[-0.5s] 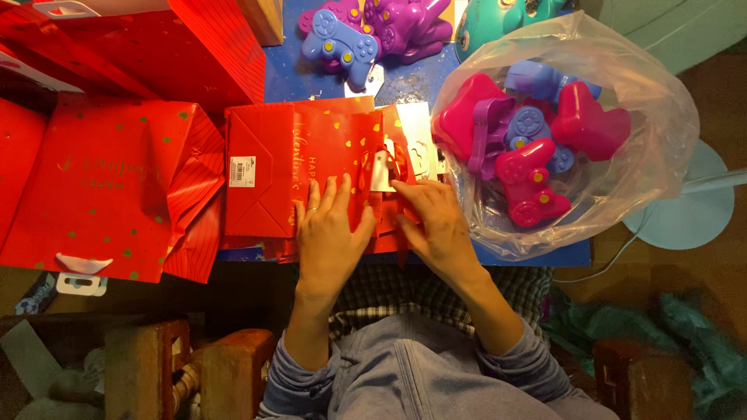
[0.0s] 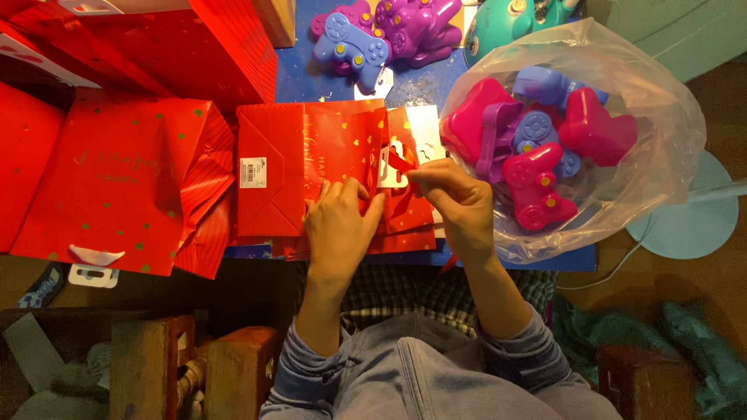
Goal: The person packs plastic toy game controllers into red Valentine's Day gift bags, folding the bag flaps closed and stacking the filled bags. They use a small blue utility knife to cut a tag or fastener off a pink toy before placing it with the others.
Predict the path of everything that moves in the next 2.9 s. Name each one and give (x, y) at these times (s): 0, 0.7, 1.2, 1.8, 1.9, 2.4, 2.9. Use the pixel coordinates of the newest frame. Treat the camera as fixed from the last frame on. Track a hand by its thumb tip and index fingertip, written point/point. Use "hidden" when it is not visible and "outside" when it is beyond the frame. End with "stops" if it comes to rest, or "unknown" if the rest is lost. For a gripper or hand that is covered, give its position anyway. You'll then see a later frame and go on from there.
left hand: (381, 195)/(361, 197) (361, 197)/(352, 200) (399, 237)/(381, 191) (396, 214)/(387, 174) (405, 236)/(388, 175) (388, 202)/(381, 167) (407, 213)/(387, 172)
right hand: (422, 192)/(412, 174) (353, 218)/(343, 223) (439, 211)/(433, 185) (400, 248)/(400, 200) (393, 248)/(398, 194) (419, 223)/(433, 179) (406, 225)/(420, 178)

